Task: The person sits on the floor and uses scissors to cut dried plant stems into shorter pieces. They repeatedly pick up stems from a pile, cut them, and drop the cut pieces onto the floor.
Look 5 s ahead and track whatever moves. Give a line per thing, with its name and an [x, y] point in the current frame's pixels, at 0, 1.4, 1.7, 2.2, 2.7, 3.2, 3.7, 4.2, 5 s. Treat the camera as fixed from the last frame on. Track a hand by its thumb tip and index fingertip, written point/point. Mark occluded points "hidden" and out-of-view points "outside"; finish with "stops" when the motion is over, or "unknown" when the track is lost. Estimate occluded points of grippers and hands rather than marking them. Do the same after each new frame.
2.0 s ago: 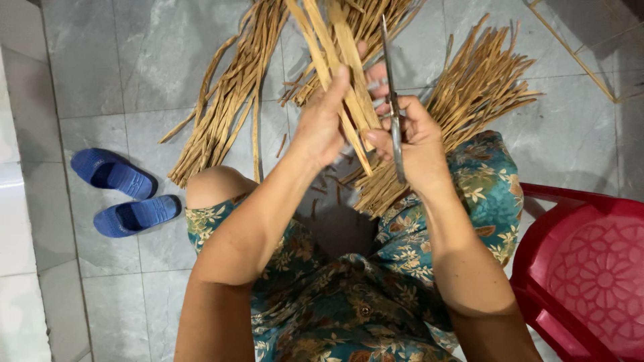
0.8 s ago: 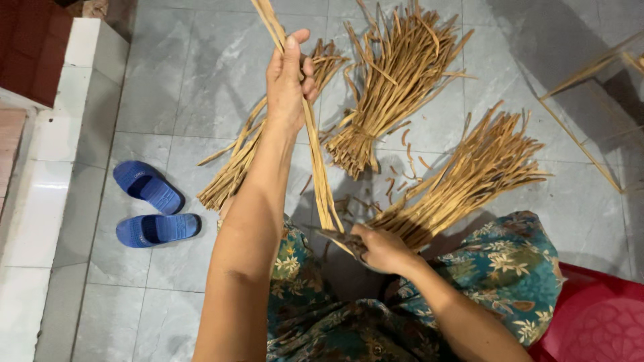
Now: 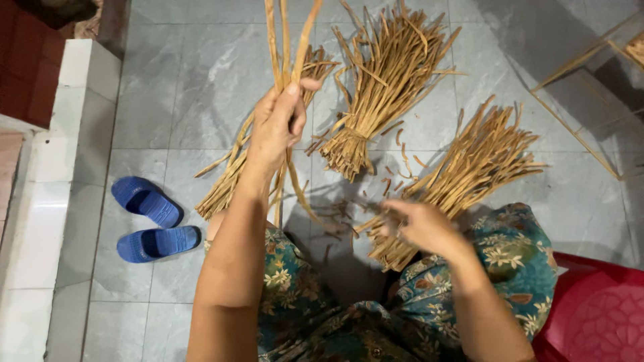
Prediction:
large metal scissors: [380, 211] [439, 170] [438, 169] [443, 170] [436, 173] [429, 164] [374, 196] [510, 172] [629, 182]
small bunch of dried stems: [286, 111] [352, 162] [357, 166] [354, 166] [353, 191] [349, 146] [347, 145] [471, 160] [439, 189]
left hand: [291, 85]/[316, 85] [352, 168]/[365, 185] [356, 171]/[366, 191] [353, 169]/[364, 188] [358, 192]/[363, 215] [347, 146]/[365, 170] [354, 134]/[379, 142] [421, 223]/[426, 203] [421, 238]/[410, 216]
right hand: [387, 232]/[382, 211] [418, 197]/[425, 167] [418, 197]/[425, 168] [426, 199]/[428, 166] [427, 212]/[421, 180] [389, 187]/[402, 166] [351, 207]/[360, 189] [468, 158]/[487, 141] [611, 171]/[621, 169]

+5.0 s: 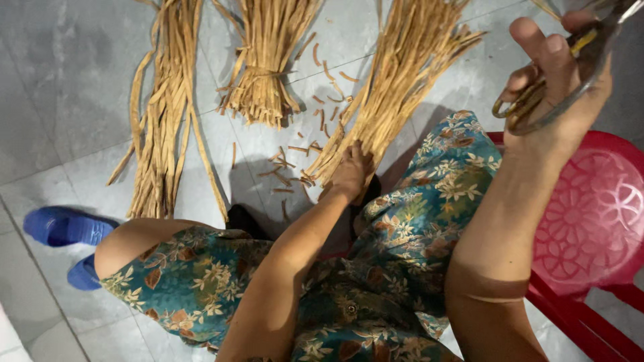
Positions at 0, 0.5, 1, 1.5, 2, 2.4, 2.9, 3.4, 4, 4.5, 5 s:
large metal scissors: [579, 50] [493, 82] [474, 79] [451, 75] [466, 41] [474, 46] [333, 127] [307, 155] [381, 106] [409, 98] [356, 123]
small bunch of flat dried stems: hidden hidden hidden [199, 117] [191, 110] [184, 114] [181, 93] [196, 89] [178, 101] [165, 106] [146, 101]
left hand: [375, 162]/[358, 141] [267, 141]/[253, 127] [218, 166]/[175, 159] [209, 171]/[197, 170] [205, 159]/[195, 156] [198, 128]/[204, 129] [157, 72]/[173, 54] [171, 68]/[175, 45] [205, 95]/[197, 75] [194, 96]/[186, 78] [151, 92]/[143, 75]
right hand: [557, 42]/[568, 34] [507, 52]/[492, 53] [488, 46]/[477, 60] [456, 32]/[454, 53] [441, 33]/[450, 27] [442, 45]/[448, 30] [305, 171]/[307, 133] [289, 194]/[292, 154] [340, 136]/[344, 116] [375, 121]/[369, 96] [321, 142]/[329, 112]

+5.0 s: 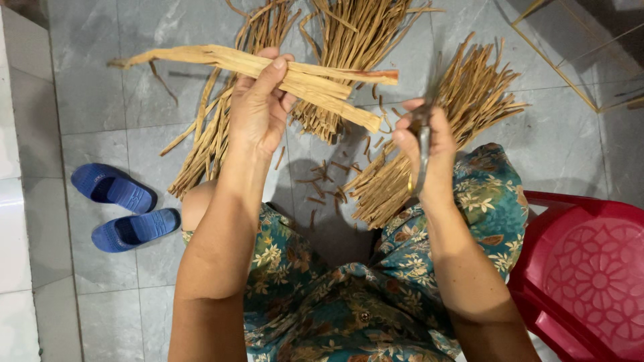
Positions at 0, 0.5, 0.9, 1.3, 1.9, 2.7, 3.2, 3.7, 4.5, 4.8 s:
large metal scissors: [426, 119] [458, 109] [425, 117] [420, 118] [384, 144] [320, 199] [331, 197] [414, 93] [424, 96] [418, 102]
small bunch of flat dried stems: [270, 70] [287, 73] [297, 77] [297, 74] [279, 84] [241, 73] [229, 61] [290, 82] [302, 97] [313, 103]
left hand: [278, 64]/[274, 52] [312, 80]/[308, 65] [326, 87]/[324, 74] [322, 82]/[317, 64] [266, 52]/[281, 44] [206, 11]/[223, 5] [217, 12]/[241, 12] [291, 84]/[310, 93] [299, 111]/[312, 116] [309, 121]/[319, 123]
right hand: [393, 130]/[405, 108] [404, 122]/[426, 99] [379, 136]/[399, 109] [377, 133]/[395, 110] [351, 159]/[362, 134] [330, 209]/[324, 195] [342, 216]/[338, 194] [396, 122]/[400, 94] [403, 122]/[408, 100] [396, 132]/[403, 104]

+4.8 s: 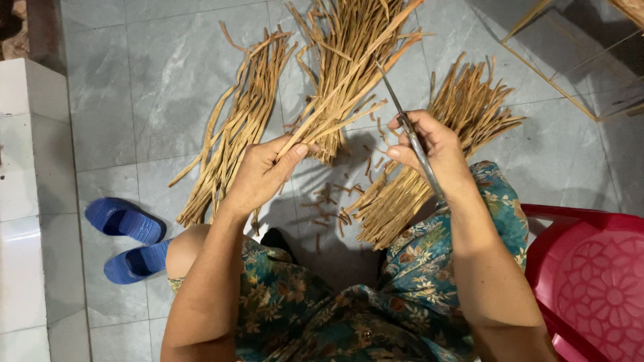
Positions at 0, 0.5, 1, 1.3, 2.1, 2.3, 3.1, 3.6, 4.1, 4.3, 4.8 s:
large metal scissors: [406, 125] [406, 132] [408, 140] [404, 137] [401, 135] [403, 138] [400, 143] [400, 145] [428, 122] [426, 123] [422, 117]
small bunch of flat dried stems: [307, 131] [302, 131] [305, 134] [308, 137] [300, 143] [299, 145] [287, 153] [293, 156] [302, 170] [303, 172] [296, 157]
left hand: [303, 148]/[314, 149] [299, 147]/[312, 149] [298, 152]/[308, 152] [303, 156]/[315, 156] [300, 158]/[314, 158] [299, 159]/[314, 160] [289, 156]/[306, 166] [294, 161]/[310, 172] [303, 175]/[314, 186] [304, 179]/[317, 187] [299, 167]/[310, 172]
right hand: [388, 154]/[393, 127] [389, 159]/[394, 138] [386, 162]/[392, 136] [386, 164]/[392, 135] [387, 168]/[391, 138] [385, 169]/[395, 132] [382, 171]/[396, 130] [384, 177]/[389, 141] [403, 150]/[410, 115] [400, 151]/[409, 119] [401, 140]/[406, 128]

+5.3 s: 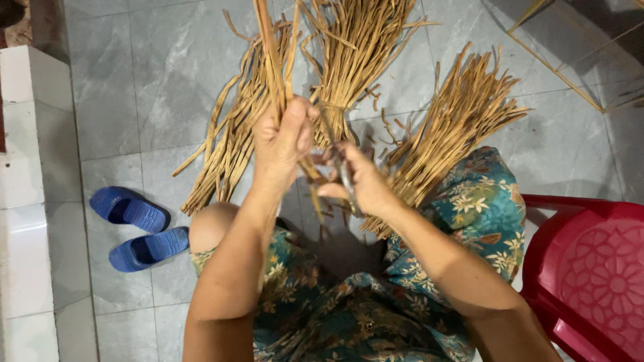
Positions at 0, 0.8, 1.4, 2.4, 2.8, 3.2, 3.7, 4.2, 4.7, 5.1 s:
large metal scissors: [338, 161] [558, 117] [640, 136] [536, 132] [505, 131] [525, 134] [529, 125] [534, 113] [532, 103] [528, 101]
small bunch of flat dried stems: [287, 111] [472, 142] [433, 148] hidden hidden hidden hidden hidden hidden hidden
small bunch of curled dried stems: hidden hidden hidden hidden hidden [240, 141] [235, 131] [228, 133] [220, 143] [205, 140]
left hand: [298, 104]/[311, 113] [413, 190]/[414, 169] [411, 200]/[397, 183] [238, 175]/[217, 171] [244, 181]/[226, 180] [239, 171]/[228, 171] [239, 156]/[231, 151] [230, 150]/[222, 149] [229, 137]/[230, 137] [217, 127]/[214, 119]
right hand: [318, 190]/[327, 158] [524, 99]/[537, 87] outside/[642, 106] unknown

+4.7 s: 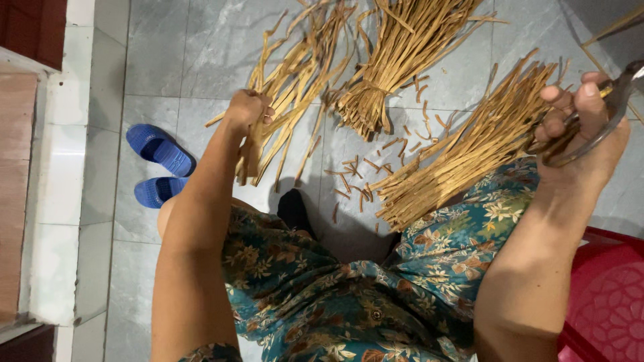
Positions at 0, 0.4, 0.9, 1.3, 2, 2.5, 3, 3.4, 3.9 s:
large metal scissors: [599, 111] [596, 107] [586, 97] [429, 113] [424, 124] [436, 113] [454, 97] [444, 95] [446, 95]
small bunch of curled dried stems: [258, 101] [247, 91] [254, 75] [320, 61] [352, 65] [350, 55] [348, 46] [363, 63] [355, 63]
left hand: [267, 96]/[268, 96] [260, 80]/[259, 72] [248, 52]/[253, 41] [315, 31]/[323, 25] [351, 33]/[354, 47] [358, 41]/[368, 53] [361, 49]/[368, 41] [369, 58]/[376, 52] [353, 48]/[359, 50]
right hand: [584, 91]/[589, 87] [577, 89]/[580, 85] [552, 91]/[560, 82] [403, 134]/[418, 115] [389, 151]/[415, 121] [401, 128]/[428, 108] [414, 113]/[446, 96] [406, 115]/[429, 100] [407, 124]/[428, 109]

